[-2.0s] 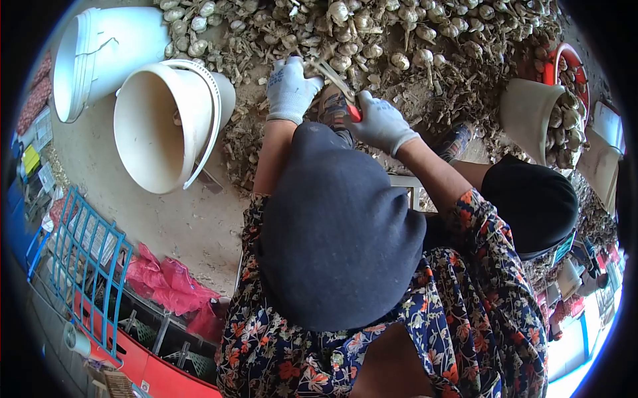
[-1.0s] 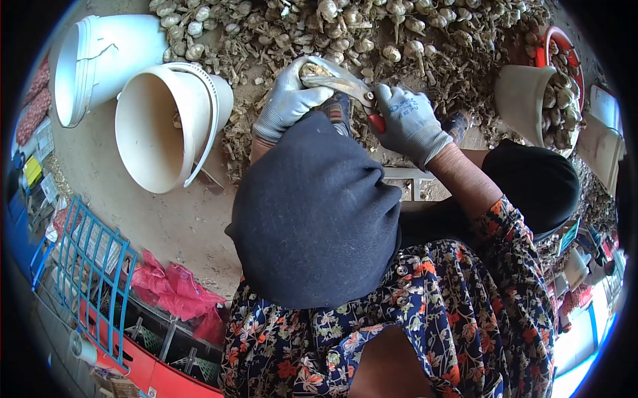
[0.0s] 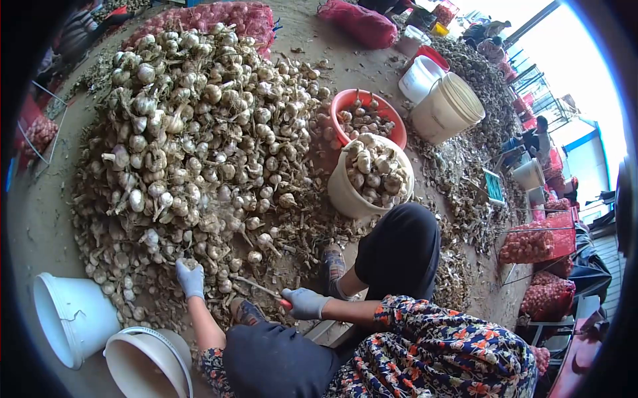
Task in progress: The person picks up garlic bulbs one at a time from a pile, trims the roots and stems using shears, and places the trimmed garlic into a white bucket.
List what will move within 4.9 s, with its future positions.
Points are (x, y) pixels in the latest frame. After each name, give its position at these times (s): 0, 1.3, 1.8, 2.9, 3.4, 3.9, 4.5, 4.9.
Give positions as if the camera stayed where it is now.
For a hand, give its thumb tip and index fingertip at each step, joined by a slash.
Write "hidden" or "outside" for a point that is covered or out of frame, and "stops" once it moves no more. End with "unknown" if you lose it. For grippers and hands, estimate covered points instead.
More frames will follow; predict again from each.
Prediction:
red-handled shears: (275, 296) (258, 311) (266, 309) (255, 297) (254, 301) (256, 314) (282, 295) (283, 272)
garlic bulb: (189, 264) (193, 314) (143, 369) hidden hidden hidden hidden hidden
garlic bulb: (224, 286) (224, 286) (224, 286) (215, 302) (220, 305) (212, 310) hidden hidden
left hand: (196, 265)/(182, 256) (199, 314)/(189, 306) (150, 348)/(140, 353) (225, 307)/(210, 293) (231, 309)/(213, 298) (215, 314)/(206, 302) (211, 295)/(201, 298) (224, 272)/(217, 276)
right hand: (281, 307)/(287, 301) (262, 323)/(268, 309) (271, 323)/(280, 319) (265, 307)/(265, 291) (264, 310)/(268, 299) (260, 334)/(261, 324) (283, 311)/(290, 309) (288, 299)/(295, 298)

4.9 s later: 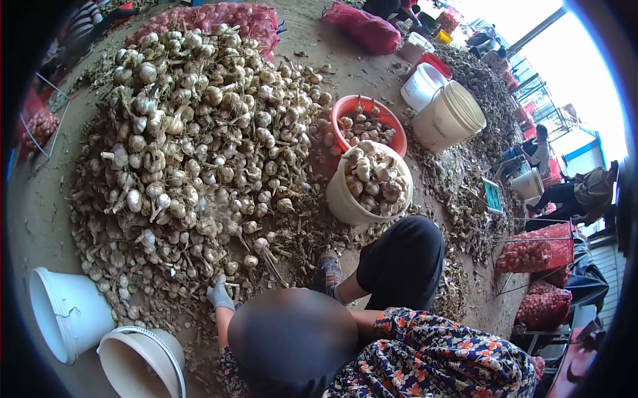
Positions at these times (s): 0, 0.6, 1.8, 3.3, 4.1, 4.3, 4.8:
red-handled shears: (280, 278) (260, 309) (245, 300) (276, 278) (270, 296) (269, 295) (264, 303)
garlic bulb: (216, 281) (173, 308) (187, 322) hidden hidden hidden hidden
garlic bulb: (228, 275) (228, 275) (228, 275) (230, 275) (223, 294) stops
left hand: (220, 275)/(213, 279) (183, 314)/(167, 297) (202, 321)/(184, 313) (236, 280)/(228, 276) (223, 294)/(224, 286) (223, 297)/(222, 288) (222, 298)/(225, 294)
right hand: (284, 305)/(291, 305) (268, 321)/(269, 314) (251, 310)/(256, 303) (278, 290)/(287, 288) (276, 308)/(283, 296) (274, 309)/(279, 295) (271, 313)/(277, 303)

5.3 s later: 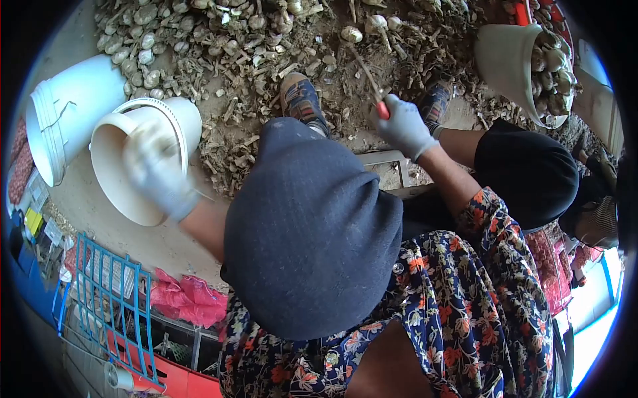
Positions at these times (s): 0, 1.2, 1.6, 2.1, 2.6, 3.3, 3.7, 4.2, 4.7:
red-handled shears: (377, 96) (364, 83) (343, 94) (380, 85) (365, 81) (335, 87) (334, 83) (323, 97) (344, 80)
garlic bulb: (351, 35) (295, 51) (283, 67) (111, 186) hidden hidden hidden hidden hidden
garlic bulb: (376, 25) (376, 25) (376, 25) (376, 25) (320, 26) (273, 56) (250, 74) (261, 92) (126, 140)
left hand: (156, 130)/(158, 123) (311, 62)/(294, 31) (298, 86)/(285, 52) (131, 159)/(108, 178) (297, 50)/(298, 46) (284, 66)/(266, 46) (263, 87)/(229, 55) (275, 108)/(220, 66) (162, 111)/(142, 109)
right hand: (373, 111)/(384, 110) (366, 105)/(380, 89) (352, 114)/(359, 95) (361, 91)/(362, 99) (355, 99)/(360, 103) (321, 113)/(325, 118) (344, 106)/(350, 85) (333, 117)/(345, 100) (339, 100)/(348, 111)

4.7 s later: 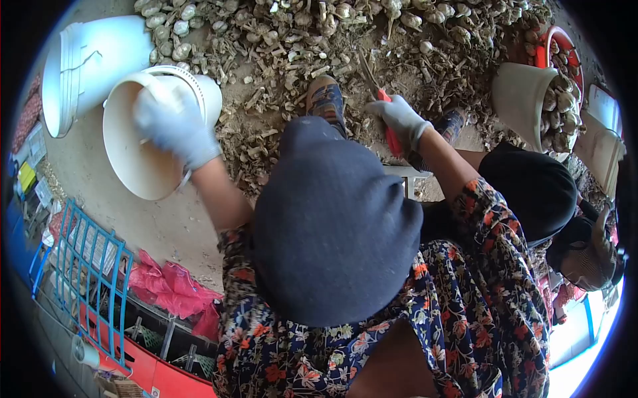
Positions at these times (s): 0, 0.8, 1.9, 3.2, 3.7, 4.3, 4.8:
red-handled shears: (377, 91) (361, 82) (344, 92) (352, 98) (383, 107) (370, 97) (363, 94)
garlic bulb: hidden (317, 48) (286, 78) (299, 86) hidden hidden hidden
left hand: (200, 78)/(179, 70) (332, 61)/(306, 51) (301, 97)/(283, 67) (312, 101)/(288, 65) (245, 60)/(236, 44) (319, 72)/(309, 49) (316, 86)/(298, 55)
right hand: (369, 108)/(375, 120) (352, 104)/(367, 99) (352, 109)/(362, 88) (355, 119)/(374, 107) (373, 128)/(380, 132) (372, 115)/(384, 106) (367, 113)/(382, 95)

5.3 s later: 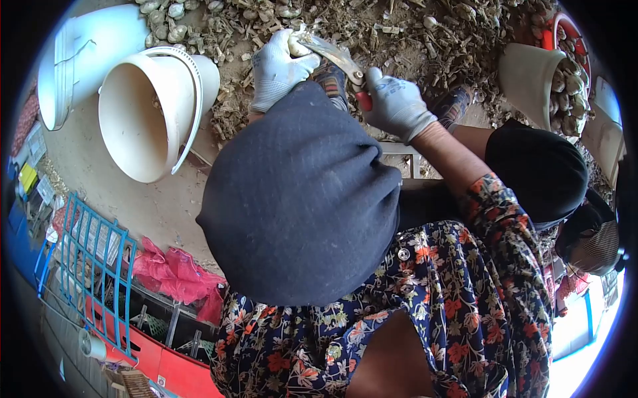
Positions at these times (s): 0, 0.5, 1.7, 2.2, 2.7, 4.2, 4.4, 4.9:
red-handled shears: (356, 75) (362, 64) (381, 77) (378, 82) (360, 71) (362, 56) (356, 67) (376, 58)
garlic bulb: (302, 44) (294, 47) (136, 107) hidden hidden hidden hidden hidden
large garlic bulb: hidden hidden hidden hidden (263, 28) (276, 37) (274, 38) (291, 55)
left hand: (318, 56)/(301, 36) (318, 55)/(299, 36) (160, 84)/(131, 90) (298, 14)/(272, 11) (271, 42)/(264, 23) (310, 48)/(262, 18) (314, 53)/(257, 19) (315, 65)/(288, 36)
right hand: (358, 96)/(374, 85) (362, 79)/(375, 80) (370, 101)/(379, 107) (370, 104)/(382, 107) (360, 83)/(370, 78) (357, 81)/(376, 62) (357, 92)/(375, 69) (372, 77)/(387, 74)

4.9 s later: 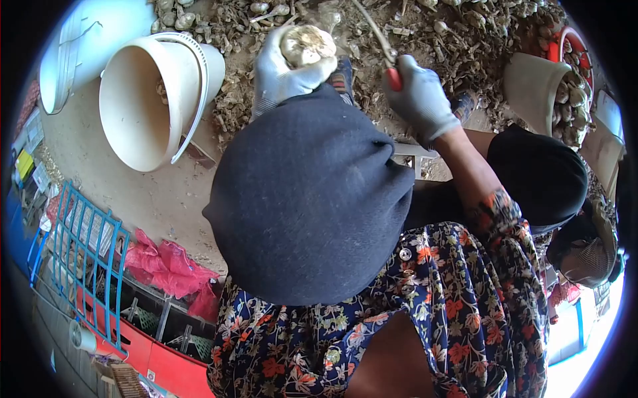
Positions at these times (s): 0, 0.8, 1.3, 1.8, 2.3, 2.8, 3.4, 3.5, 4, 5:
red-handled shears: (390, 58) (403, 81) (370, 72) (398, 98) (401, 76) (391, 70) (401, 93) (403, 88) (390, 85) (388, 72)
large garlic bulb: (307, 47) (320, 57) (333, 62) (150, 87) hidden hidden hidden hidden hidden hidden
left hand: (331, 59)/(305, 28) (338, 79)/(318, 34) (342, 80)/(331, 43) (213, 64)/(192, 52) (338, 27)/(324, 20) (347, 31)/(343, 16) (308, 16)/(283, 3) (313, 19)/(290, 3) unknown
right hand: (385, 76)/(399, 74) (398, 95)/(410, 87) (374, 94)/(388, 72) (385, 118)/(394, 116) (392, 94)/(396, 97) (390, 89)/(404, 80) (401, 108)/(412, 104) (401, 104)/(413, 101) (387, 101)/(399, 97) (381, 87)/(395, 85)

